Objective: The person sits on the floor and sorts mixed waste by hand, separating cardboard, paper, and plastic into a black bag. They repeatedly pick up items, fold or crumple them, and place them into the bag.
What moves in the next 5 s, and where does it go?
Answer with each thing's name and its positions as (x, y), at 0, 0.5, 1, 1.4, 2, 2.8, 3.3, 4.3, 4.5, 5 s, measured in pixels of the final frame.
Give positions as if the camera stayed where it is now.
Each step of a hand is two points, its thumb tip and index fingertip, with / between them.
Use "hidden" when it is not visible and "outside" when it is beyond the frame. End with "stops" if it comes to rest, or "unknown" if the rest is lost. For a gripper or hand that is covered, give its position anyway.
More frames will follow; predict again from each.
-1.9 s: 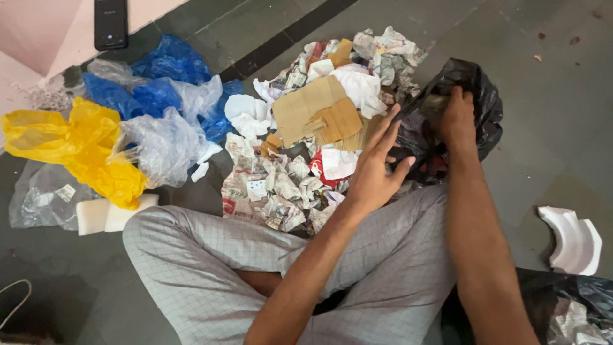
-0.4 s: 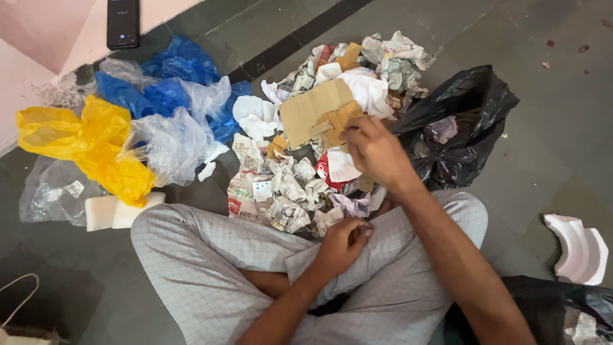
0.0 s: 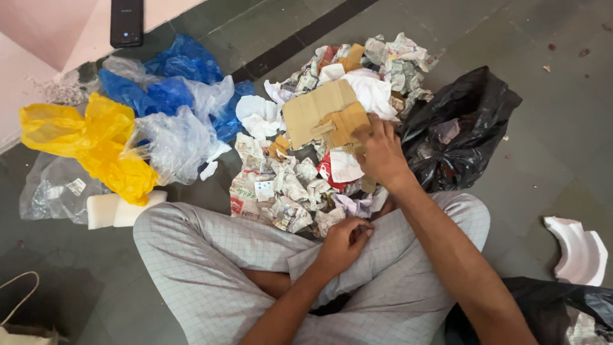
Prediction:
black plastic bag: (458, 128) (458, 128) (458, 128) (458, 128) (458, 128) (458, 128) (458, 128) (459, 128) (459, 133) (476, 133)
small brown cardboard piece: (343, 125) (341, 124) (330, 134) (320, 152) (323, 153) (327, 162) (354, 161) (445, 131) (461, 126) (474, 117)
left hand: (369, 232)/(370, 227) (369, 233)/(370, 228) (349, 186)/(332, 167) (336, 161)/(325, 145) (330, 159)/(332, 151) (348, 161)/(346, 163) (378, 180)/(348, 150) (404, 166)/(399, 155) (400, 158)/(397, 134) (411, 169)/(411, 116)
right hand: (358, 157)/(353, 135) (357, 140)/(354, 126) (354, 133)/(360, 119) (336, 168)/(333, 146) (339, 163)/(338, 145) (348, 160)/(339, 144) (354, 164)/(348, 148) (464, 115)/(461, 113) (480, 115)/(488, 111) (491, 124)/(495, 106)

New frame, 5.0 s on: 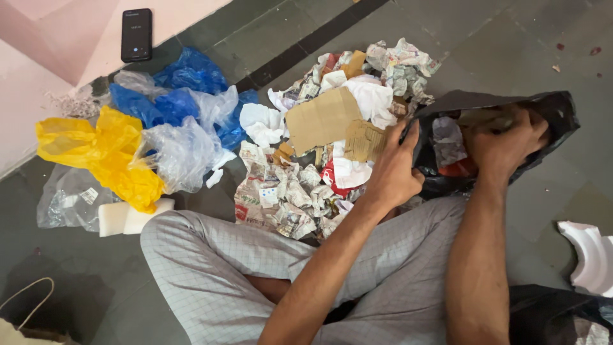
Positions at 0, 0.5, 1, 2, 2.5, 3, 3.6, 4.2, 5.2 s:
black plastic bag: (484, 136) (483, 134) (483, 121) stops
torn corrugated cardboard piece: (364, 140) (364, 140) (364, 140) (369, 133) (368, 135) (367, 134) (376, 100) (384, 101) (398, 111)
left hand: (416, 173)/(415, 119) (430, 182)/(425, 132) (427, 193)/(427, 157) (420, 215)/(419, 195) (420, 216)/(417, 195) (420, 220)/(413, 196) (421, 217)/(421, 201) (421, 214)/(421, 202) (395, 188)/(389, 172)
right hand: (500, 126)/(504, 108) (492, 122)/(503, 111) (469, 105)/(470, 105) (379, 152)/(381, 119) (373, 152)/(376, 120) (371, 154)/(373, 123) (374, 130)/(389, 99) (397, 122)/(391, 93) (415, 129)/(402, 98)

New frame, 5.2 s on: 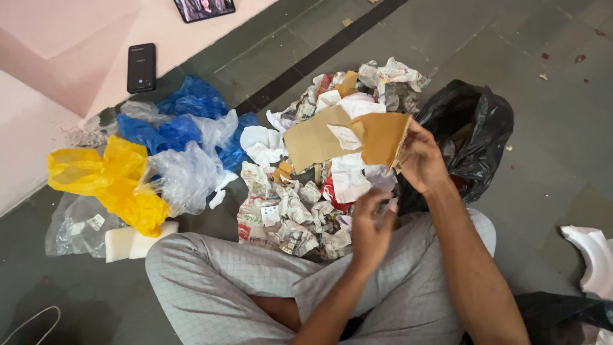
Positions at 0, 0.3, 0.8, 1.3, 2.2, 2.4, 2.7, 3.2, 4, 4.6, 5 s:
torn corrugated cardboard piece: (383, 139) (362, 155) (357, 154) (364, 146) (357, 161) (357, 161) (359, 163) (360, 163) (363, 154) (372, 151) (419, 129)
left hand: (394, 205)/(387, 190) (347, 177)/(344, 163) (347, 177)/(325, 165) (355, 170)/(343, 156) (354, 169)/(338, 145) (347, 171)/(338, 148) (356, 172)/(341, 149) (351, 169)/(340, 151) (361, 191)/(351, 145) (370, 173)/(332, 140) (409, 177)/(403, 162)
right hand: (409, 148)/(394, 119) (387, 157)/(372, 126) (382, 148)/(384, 122) (379, 141)/(378, 123) (362, 160)/(358, 144) (362, 164)/(360, 143) (360, 165)/(359, 147) (359, 166)/(358, 146) (365, 172)/(357, 145) (370, 149)/(372, 136) (423, 122)/(435, 112)

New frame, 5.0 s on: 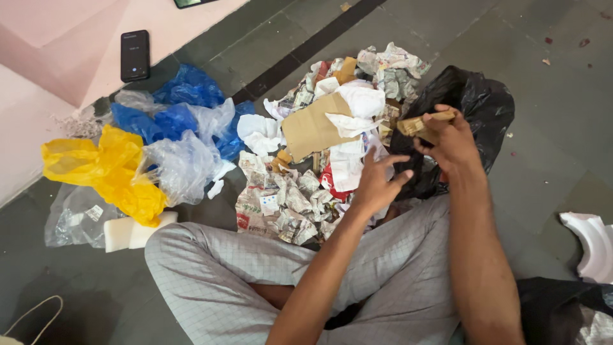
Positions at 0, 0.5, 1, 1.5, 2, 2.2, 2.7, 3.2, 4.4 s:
black plastic bag: (462, 127) (461, 131) (466, 145) (466, 136) (460, 145) (464, 137) (464, 149) (453, 142) (452, 147)
torn corrugated cardboard piece: (421, 125) (435, 137) (468, 132) hidden hidden hidden hidden hidden hidden
left hand: (411, 173)/(405, 157) (405, 164)/(403, 156) (407, 163)/(411, 143) (422, 162)/(420, 126) (417, 156)/(411, 119) (422, 160)/(422, 119) (422, 165)/(418, 117) (420, 178)/(398, 131) (395, 277)/(388, 250)
right hand: (426, 117)/(437, 107) (446, 123)/(449, 116) (469, 136)/(470, 119) (465, 117)/(471, 92) (432, 125)/(465, 113) (422, 149)/(445, 129) (429, 164)/(438, 149) (434, 148)/(440, 137) (433, 124)/(436, 115)

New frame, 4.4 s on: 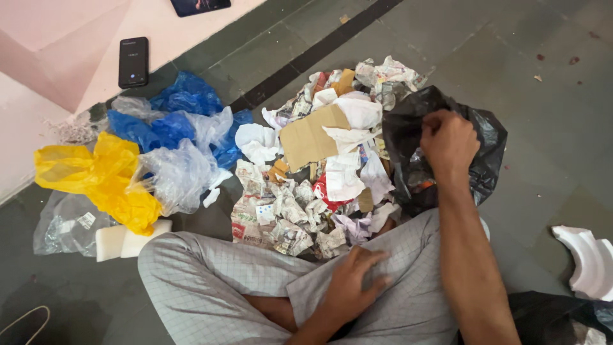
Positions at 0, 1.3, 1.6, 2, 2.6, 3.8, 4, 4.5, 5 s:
black plastic bag: (445, 149) (452, 151) (452, 151) (452, 151) (452, 151) (437, 151) (441, 151) (442, 149) (431, 155)
white paper scrap: (348, 138) (355, 129) (382, 111) (389, 118) (393, 111) hidden hidden hidden hidden
left hand: (390, 277)/(383, 251) (394, 281)/(383, 251) (395, 282)/(384, 250) (394, 281)/(383, 249) (392, 270)/(381, 243) (387, 189)/(382, 141) (386, 189)/(370, 138) (389, 189)/(387, 133) (360, 216)/(369, 189)
right hand: (426, 125)/(430, 116) (358, 143)/(358, 132) (381, 123)/(390, 103) (399, 110)/(388, 106) (409, 121)/(395, 111) (447, 146)/(459, 134) (443, 145)/(474, 124) (422, 161)/(427, 150) (415, 157)/(423, 147)

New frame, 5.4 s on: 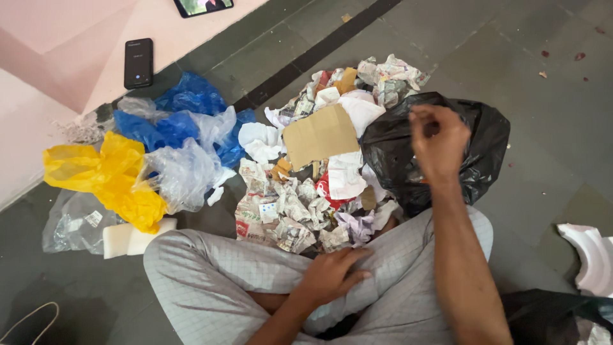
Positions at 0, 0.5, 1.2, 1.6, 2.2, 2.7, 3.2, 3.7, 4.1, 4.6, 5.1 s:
large tan cardboard sheet: (320, 135) (315, 135) (315, 138) (313, 140) (330, 136) (296, 199) (292, 204) (268, 201) (286, 204) (311, 183) (318, 186)
left hand: (371, 280)/(369, 253) (382, 298)/(377, 253) (381, 298)/(377, 254) (382, 299)/(378, 255) (365, 256)/(353, 223) (300, 196)/(274, 172) (285, 209)/(277, 188) (283, 197)/(264, 184) (284, 192)/(276, 176) (305, 195)/(286, 172) (317, 198)/(308, 184)
right hand: (414, 113)/(416, 108) (340, 156)/(338, 138) (340, 158)/(343, 139) (341, 158)/(341, 142) (352, 141)/(365, 127) (310, 206)/(300, 181) (305, 206)/(302, 176) (295, 222)/(288, 209) (295, 221)/(292, 200) (321, 191)/(314, 160) (333, 204)/(323, 172)

